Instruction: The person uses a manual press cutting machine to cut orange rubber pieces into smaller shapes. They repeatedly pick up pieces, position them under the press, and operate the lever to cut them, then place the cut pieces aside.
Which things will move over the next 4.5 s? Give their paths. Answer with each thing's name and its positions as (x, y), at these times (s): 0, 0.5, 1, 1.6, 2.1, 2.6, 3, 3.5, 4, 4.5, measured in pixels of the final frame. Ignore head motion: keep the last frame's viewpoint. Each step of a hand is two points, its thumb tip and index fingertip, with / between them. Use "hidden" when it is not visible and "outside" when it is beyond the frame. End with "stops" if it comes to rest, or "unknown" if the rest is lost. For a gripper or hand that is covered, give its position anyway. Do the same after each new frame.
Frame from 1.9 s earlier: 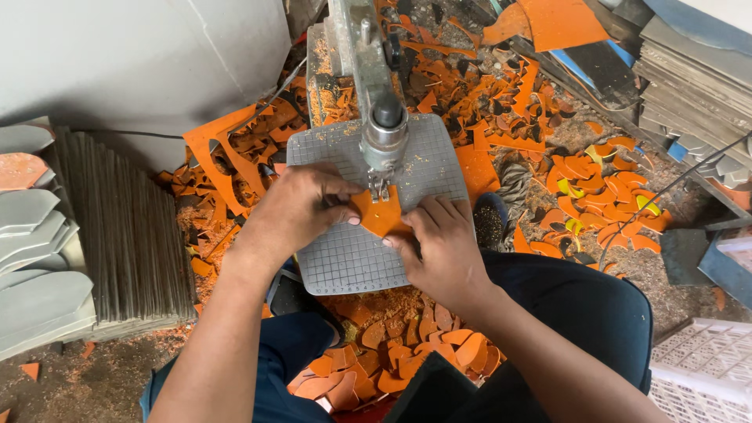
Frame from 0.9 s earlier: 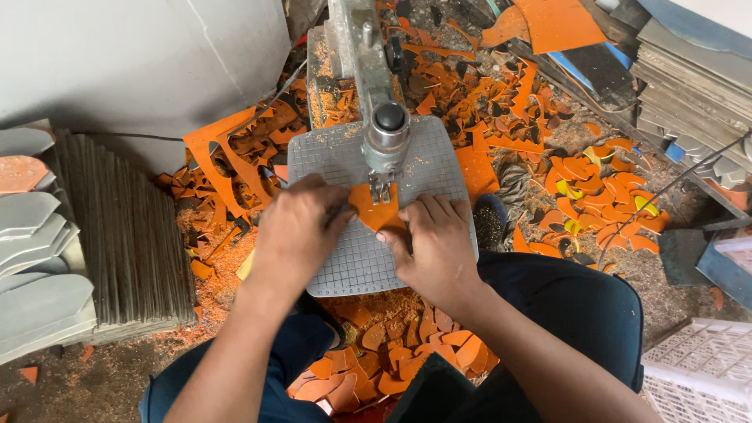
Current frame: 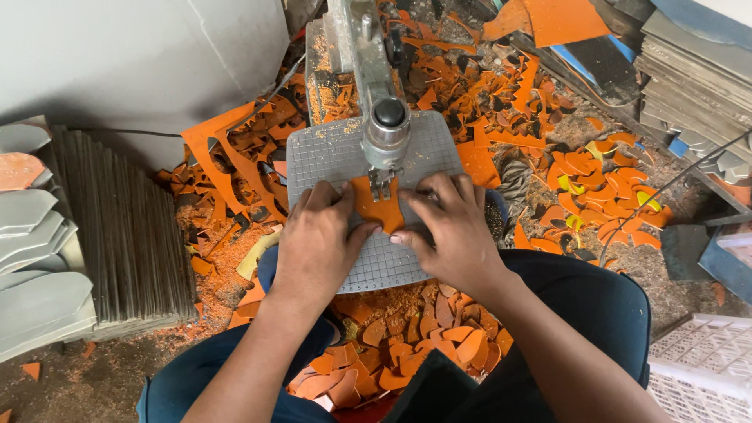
orange rubber piece: (378, 207) (379, 206) (378, 204) (376, 202) (376, 201) (377, 200) (368, 190) (366, 191) (358, 188) (358, 182)
left hand: (373, 230)/(348, 187) (374, 230)/(349, 186) (371, 227)/(350, 182) (366, 224)/(354, 178) (366, 222)/(357, 174) (366, 219)/(361, 170) (355, 210)/(352, 158) (356, 218)/(344, 149) (364, 220)/(344, 172) (362, 215)/(349, 163)
right hand: (394, 241)/(403, 195) (389, 239)/(404, 188) (388, 237)/(403, 184) (381, 237)/(403, 185) (376, 233)/(400, 186) (375, 231)/(403, 194) (367, 223)/(398, 182) (373, 226)/(399, 166) (397, 202)/(384, 179) (398, 200)/(389, 177)

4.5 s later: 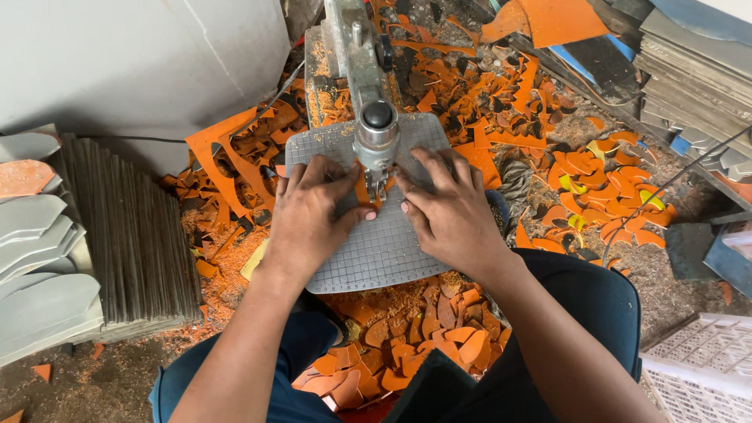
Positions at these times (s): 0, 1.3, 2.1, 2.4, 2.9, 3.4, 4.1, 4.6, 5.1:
orange rubber piece: (368, 188) (370, 170) (353, 155) (347, 152) (346, 265) hidden hidden hidden hidden
small curved orange rubber cutout: hidden hidden (395, 195) (403, 222) hidden hidden hidden hidden hidden
left hand: (371, 223)/(359, 169) (367, 204)/(367, 167) (348, 170)/(349, 153) (345, 173)/(336, 159) (327, 296)/(309, 276) (376, 298)/(359, 262) (353, 232)/(328, 234) (353, 235)/(328, 236) (352, 234)/(332, 231)
right hand: (408, 207)/(400, 182) (412, 201)/(410, 173) (402, 208)/(407, 202) (412, 226)/(419, 225) (407, 288)/(408, 257) (566, 231)/(592, 194) (382, 320)/(386, 317) (333, 317)/(331, 305) (390, 383)/(376, 358)

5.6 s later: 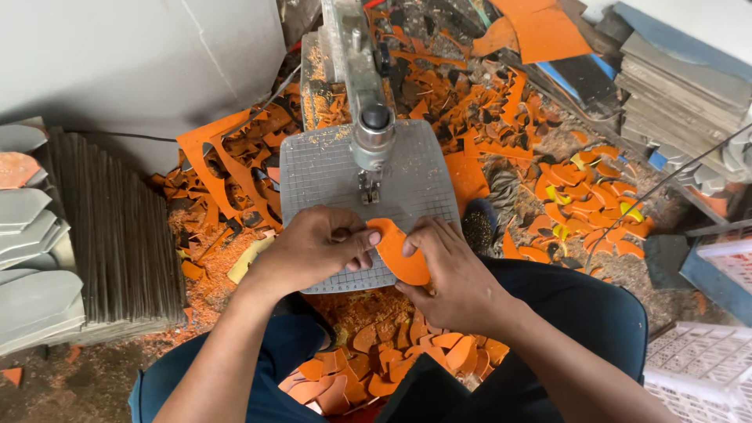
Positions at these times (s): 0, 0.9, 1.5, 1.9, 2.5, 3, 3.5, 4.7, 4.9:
orange rubber piece: (398, 250) (398, 242) (388, 243) (383, 237) (381, 227) (380, 224) (376, 224) (370, 219) (369, 218)
left hand: (378, 236)/(372, 251) (373, 260)/(363, 256) (360, 265)/(335, 234) (364, 254)/(347, 229) (364, 244)/(351, 213) (365, 240)/(352, 211) (360, 239)/(352, 210) (350, 228)/(354, 192) (351, 227)/(355, 190)
right hand: (402, 286)/(411, 252) (420, 273)/(413, 230) (410, 267)/(409, 233) (405, 261)/(407, 233) (400, 251)/(403, 223) (398, 248)/(404, 221) (392, 246)/(401, 223) (382, 242)/(396, 224) (381, 240)/(395, 222)

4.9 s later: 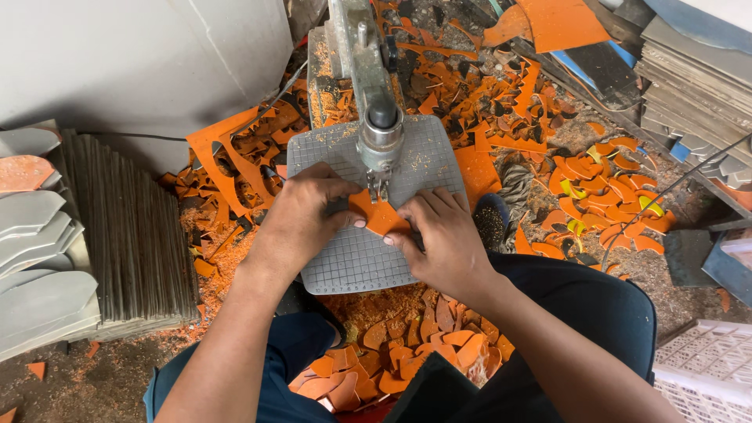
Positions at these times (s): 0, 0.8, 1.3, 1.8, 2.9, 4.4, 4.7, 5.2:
orange rubber piece: (378, 216) (378, 215) (380, 212) (377, 210) (375, 202) (370, 197) stops
left hand: (360, 226)/(364, 188) (359, 220)/(362, 186) (373, 232)/(360, 183) (370, 231)/(360, 181) (367, 217)/(367, 169) (381, 233)/(354, 183) (381, 234)/(354, 186) (382, 230)/(356, 180)
right hand: (391, 238)/(405, 219) (386, 239)/(404, 222) (393, 241)/(410, 220) (392, 238)/(408, 222) (382, 231)/(408, 190) (425, 197)/(399, 180) (425, 195)/(400, 180) (428, 194)/(406, 179)

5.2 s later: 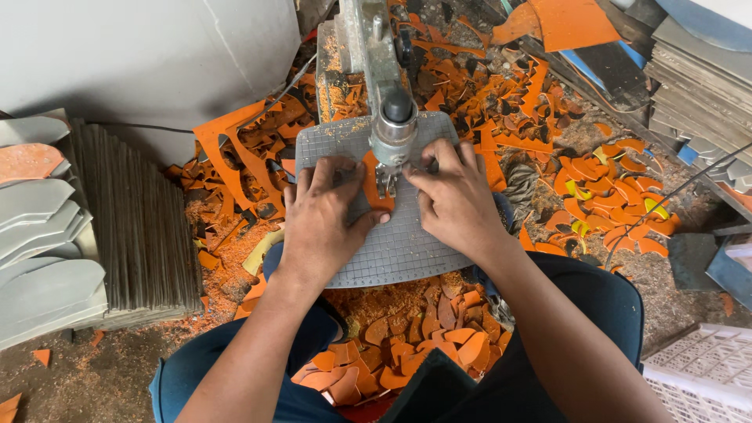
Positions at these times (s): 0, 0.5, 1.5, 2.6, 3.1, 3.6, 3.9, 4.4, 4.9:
orange rubber piece: (375, 187) (374, 184) (370, 180) (368, 175) (406, 150) (409, 161) (413, 172) (428, 194) (416, 212)
left hand: (386, 225)/(362, 175) (382, 224)/(364, 165) (373, 219)/(364, 164) (365, 206)/(361, 162) (334, 161)/(337, 151) (327, 170)/(331, 157) (338, 178)/(340, 166) (339, 188)/(341, 176) (345, 199)/(344, 189)
right hand: (433, 191)/(411, 175) (431, 191)/(409, 170) (429, 190)/(409, 167) (428, 190)/(409, 163) (428, 181)/(420, 156) (413, 186)/(412, 167) (428, 188)/(432, 180) (445, 213)/(440, 179) (384, 248)/(425, 197)

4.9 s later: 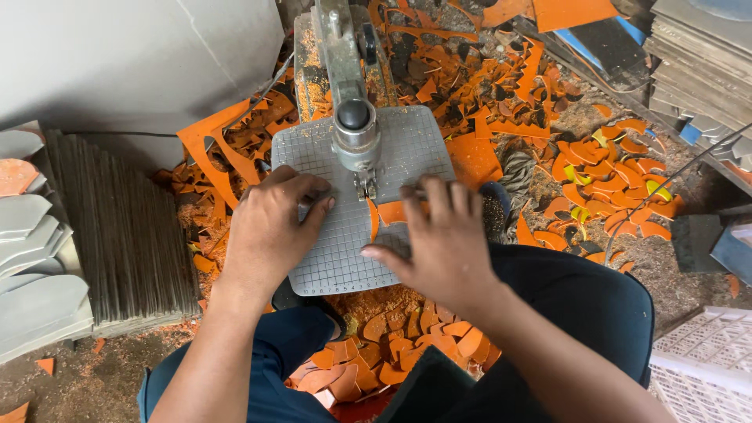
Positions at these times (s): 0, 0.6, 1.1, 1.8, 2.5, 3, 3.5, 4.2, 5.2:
orange rubber piece: (401, 211) (398, 219) (425, 230) (598, 146) (592, 200) (589, 227) hidden hidden hidden
thin curved orange rubber strip: (374, 219) (367, 244) (400, 232) hidden hidden hidden hidden hidden hidden
left hand: (326, 202)/(325, 191) (365, 251)/(349, 233) (395, 240)/(381, 238) (408, 277)/(409, 269) (385, 283)/(378, 287) (351, 246)/(339, 258) (345, 246)/(332, 257) (324, 191)/(307, 194) (338, 216)/(327, 214)
right hand: (369, 251)/(410, 195) (398, 232)/(405, 206) (418, 214)/(426, 203) (608, 143)/(619, 122) (602, 217)/(581, 222) (588, 211)/(580, 200) (584, 205)/(582, 201) (420, 320)/(433, 311) (384, 336)/(382, 321)

